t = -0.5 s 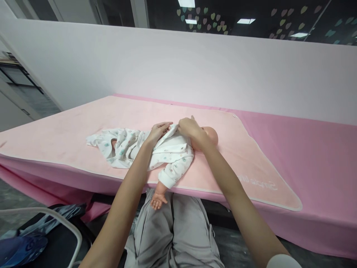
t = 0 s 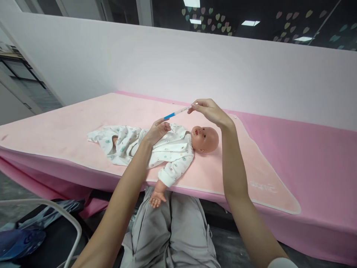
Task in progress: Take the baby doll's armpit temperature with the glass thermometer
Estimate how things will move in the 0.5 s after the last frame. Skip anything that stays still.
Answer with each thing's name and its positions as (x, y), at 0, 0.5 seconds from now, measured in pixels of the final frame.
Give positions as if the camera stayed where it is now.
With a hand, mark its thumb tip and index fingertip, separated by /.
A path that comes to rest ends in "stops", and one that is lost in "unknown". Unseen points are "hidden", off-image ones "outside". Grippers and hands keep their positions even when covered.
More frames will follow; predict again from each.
left hand: (168, 124)/(170, 121) (164, 117)/(164, 123)
right hand: (192, 105)/(191, 114) (183, 107)/(184, 117)

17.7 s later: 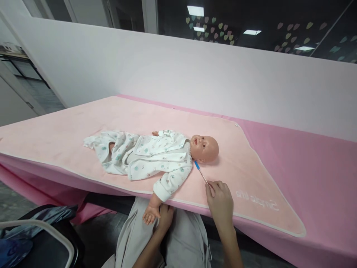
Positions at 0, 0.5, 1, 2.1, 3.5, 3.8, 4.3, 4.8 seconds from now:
right hand: (209, 185)/(208, 184) (197, 165)/(192, 161) (178, 147)/(176, 147) (181, 149)/(177, 148) (183, 148)/(179, 145) stops

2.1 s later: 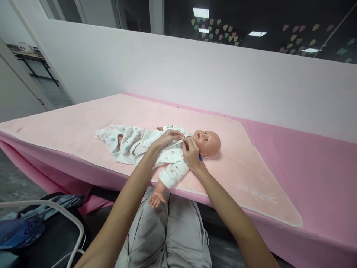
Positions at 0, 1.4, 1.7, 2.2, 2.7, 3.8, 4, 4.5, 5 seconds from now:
left hand: (184, 138)/(185, 138) (184, 143)/(185, 139) (183, 142)/(185, 139) (182, 141)/(186, 135) (183, 142)/(186, 133) (184, 142)/(185, 137) (183, 142)/(185, 137) (182, 139)/(184, 133) (169, 146)/(170, 142)
right hand: (185, 142)/(181, 141) (186, 141)/(183, 139) (186, 141)/(183, 139) (187, 141)/(183, 139) (187, 140)/(184, 138) (187, 142)/(183, 141) (187, 142)/(182, 141) (185, 143)/(182, 141) (174, 144)/(171, 140)

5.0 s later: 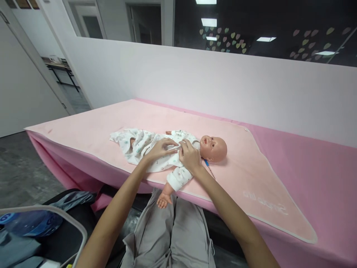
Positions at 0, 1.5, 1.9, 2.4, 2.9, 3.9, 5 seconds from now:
left hand: (177, 150)/(177, 146) (177, 149)/(177, 147) (176, 150)/(179, 148) (175, 147)/(177, 148) (173, 146)/(174, 145) (173, 146)/(177, 146) (163, 153)/(166, 146)
right hand: (182, 148)/(179, 144) (181, 146)/(180, 146) (181, 148)/(180, 148) (181, 147)/(180, 148) (179, 146)/(179, 144) (179, 148)/(177, 141) (165, 152)/(166, 149)

